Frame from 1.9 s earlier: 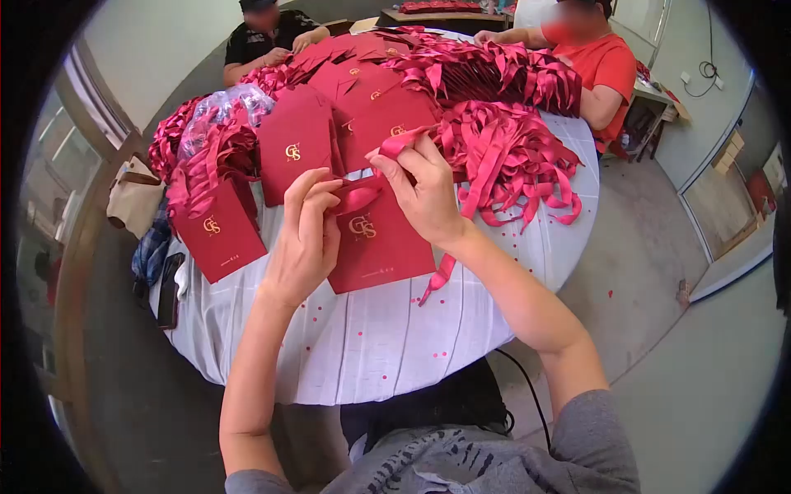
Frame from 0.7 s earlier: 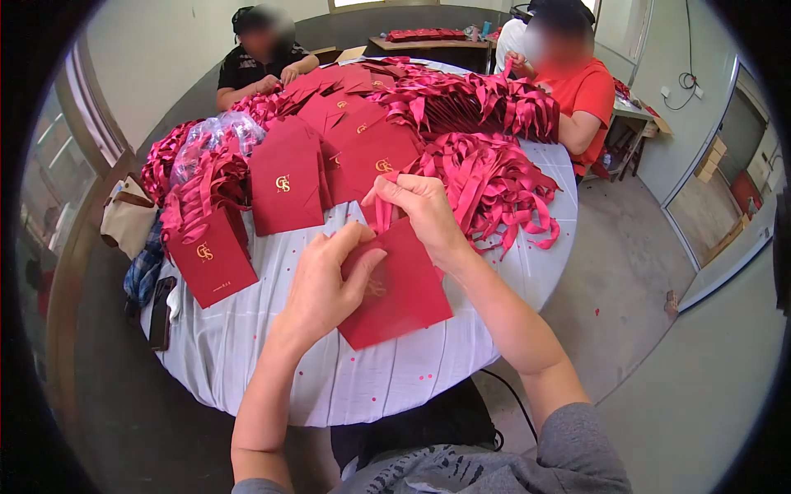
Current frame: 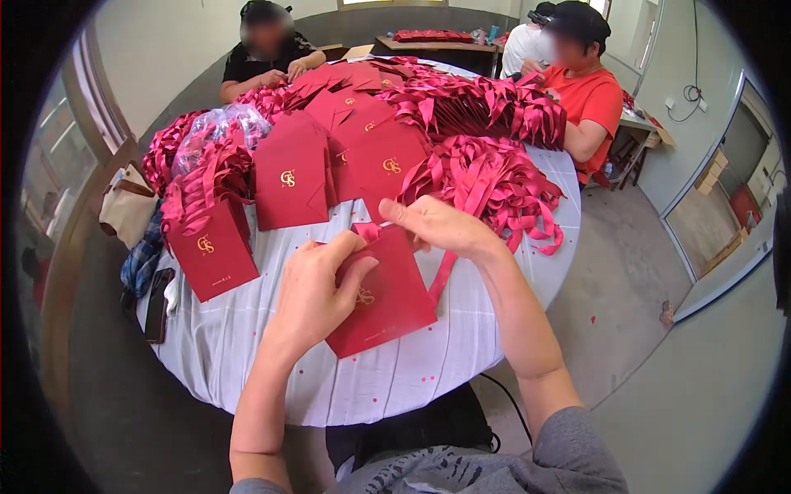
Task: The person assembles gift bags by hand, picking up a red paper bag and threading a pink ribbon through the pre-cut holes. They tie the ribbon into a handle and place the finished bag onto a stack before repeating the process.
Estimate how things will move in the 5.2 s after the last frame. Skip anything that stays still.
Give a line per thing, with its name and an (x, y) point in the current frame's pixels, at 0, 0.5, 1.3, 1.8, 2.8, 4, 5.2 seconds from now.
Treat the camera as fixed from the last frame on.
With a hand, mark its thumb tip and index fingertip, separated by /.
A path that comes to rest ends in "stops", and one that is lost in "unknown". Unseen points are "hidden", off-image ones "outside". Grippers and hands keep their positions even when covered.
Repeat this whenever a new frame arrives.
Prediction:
red paper gift bag with gold logo: (377, 293) (385, 288) (399, 280) (398, 282) (356, 281) (350, 315) (348, 316)
pink satin ribbon: (368, 231) (376, 214) (404, 211) (403, 216) (354, 250) (352, 270) (332, 271)
left hand: (367, 263)/(360, 253) (384, 265)/(375, 263) (389, 270)/(387, 266) (379, 276)/(384, 265) (331, 226)/(329, 230) (384, 338)/(385, 297) (387, 346)/(384, 299)
right hand: (381, 197)/(409, 243) (376, 226)/(370, 232) (397, 181)/(395, 182) (390, 215)/(374, 215) (370, 212)/(371, 222) (367, 228)/(376, 221) (331, 268)/(337, 259)

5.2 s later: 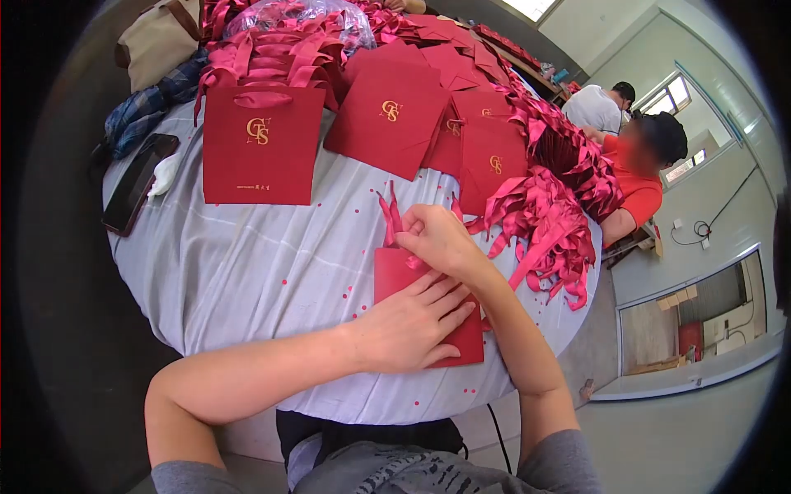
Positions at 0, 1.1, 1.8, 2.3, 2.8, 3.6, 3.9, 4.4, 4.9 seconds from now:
red paper gift bag with gold logo: (426, 306) (430, 309) (457, 301) (398, 79) (255, 159) (266, 157) stops
pink satin ribbon: (402, 241) (431, 262) (467, 251) (450, 0) (263, 109) stops
left hand: (456, 352)/(469, 302) (459, 362)/(473, 307) (447, 270)/(433, 242) (376, 194)/(381, 203) (412, 231)/(415, 241) (412, 240)/(413, 243) (412, 242)/(413, 245) (413, 249)/(413, 250) (414, 250)/(415, 254)
right hand: (402, 237)/(409, 229) (454, 203)/(469, 205) (488, 232)/(490, 250) (513, 39)/(513, 65) (314, 114)/(331, 96) unknown

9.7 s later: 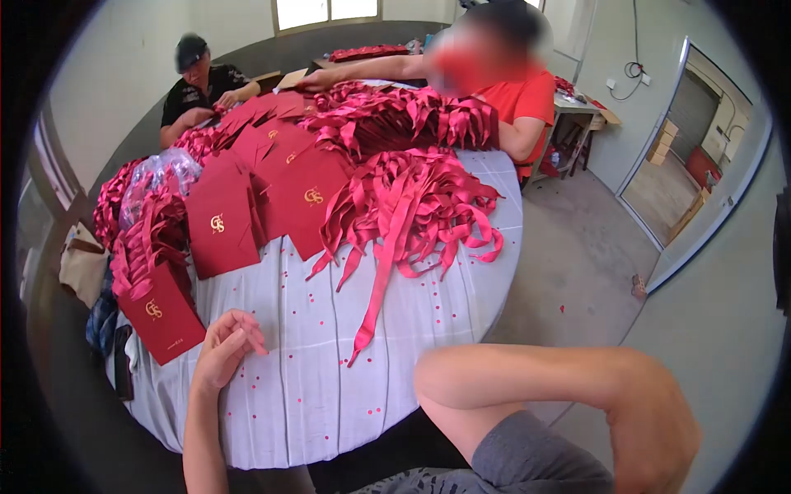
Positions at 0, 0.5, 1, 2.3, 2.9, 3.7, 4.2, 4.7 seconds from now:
red paper gift bag with gold logo: (309, 201) (309, 201) (308, 204) (265, 284) (265, 278) (259, 272) (269, 275) (276, 280)
pink satin ribbon: (379, 287) (379, 287) (379, 287) (379, 287) (373, 331) (317, 322) (323, 335) (325, 335)
left hand: (243, 330)/(252, 325) (247, 332)/(255, 327) (252, 332)/(259, 327) (233, 290)/(232, 268) (219, 283)/(218, 270) (213, 284)/(214, 258) (221, 290)/(218, 265) (233, 297)/(231, 271)
right hand: (664, 482)/outside (302, 170)/(306, 157) (317, 194)/(339, 160) (276, 254)/(274, 243) (348, 334)/(338, 321) (254, 264)/(249, 274) (244, 289)/(254, 310) (250, 292)/(261, 303)

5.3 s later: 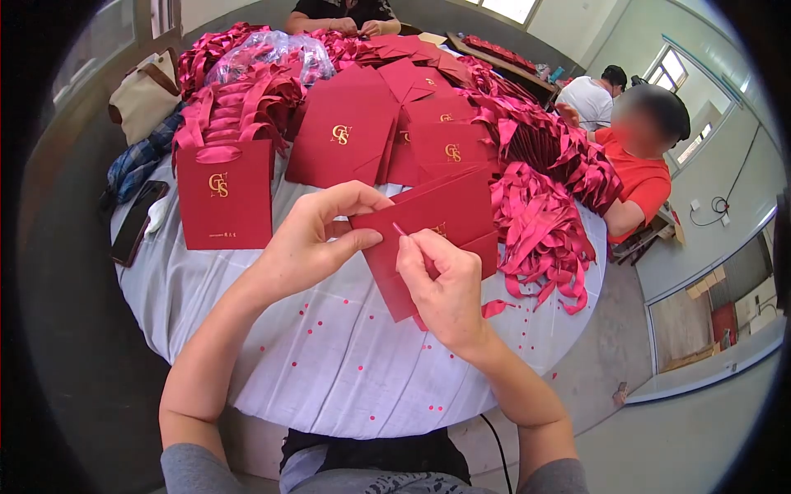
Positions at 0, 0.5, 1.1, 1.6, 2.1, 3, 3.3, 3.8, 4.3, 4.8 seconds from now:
red paper gift bag with gold logo: (433, 240) (432, 239) (449, 234) (446, 233) (452, 231) (435, 233) (437, 240) (439, 241) (441, 242) (452, 243)
pink satin ribbon: (451, 303) (470, 304) (493, 311) (495, 310) (503, 307) (507, 311) (504, 311) (500, 313) (502, 312) (513, 310)
left hand: (376, 238)/(389, 209) (385, 245)/(400, 223) (391, 245)/(417, 230) (398, 255)/(422, 234) (401, 253)/(429, 235) (383, 242)/(406, 213) (371, 229)/(379, 209) (378, 230)/(389, 211) (390, 236)/(398, 218) (398, 245)/(409, 229)
right hand: (401, 240)/(410, 259) (407, 252)/(421, 270) (405, 257)/(415, 269) (402, 265)/(405, 264) (418, 255)/(417, 265) (421, 246)/(417, 269) (420, 243)/(416, 268) (408, 250)/(416, 266) (411, 248)/(413, 269) (418, 259)/(429, 275)

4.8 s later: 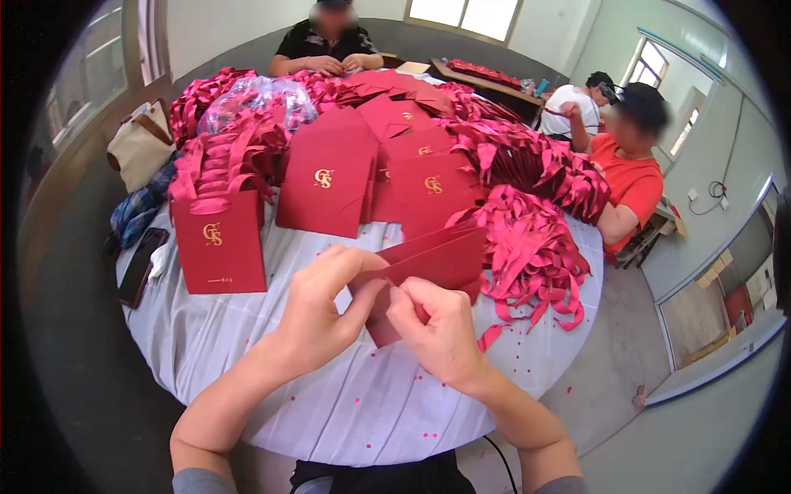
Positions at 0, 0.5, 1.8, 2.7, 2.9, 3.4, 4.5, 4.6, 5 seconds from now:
red paper gift bag with gold logo: (423, 278) (430, 271) (387, 299) (420, 304) (416, 300) (409, 294) (429, 293) (432, 293) (436, 297)
pink satin ribbon: (487, 337) (483, 341) (407, 344) (387, 280) (379, 277) (384, 282) (412, 321) (415, 326) (455, 342)
left hand: (371, 284)/(379, 269) (379, 291)/(396, 272) (369, 302)/(377, 287) (384, 327)/(400, 305) (383, 321)/(399, 301) (386, 314)/(394, 299) (386, 292)/(393, 281) (386, 292)/(391, 281) (397, 283)/(394, 279)
right hand: (392, 295)/(406, 310) (391, 297)/(398, 301) (402, 297)/(403, 294) (392, 184)/(386, 195) (381, 153)/(371, 165) (395, 171)/(395, 132) (418, 348)/(424, 326) (439, 373)/(436, 367) (507, 387)/(514, 372)

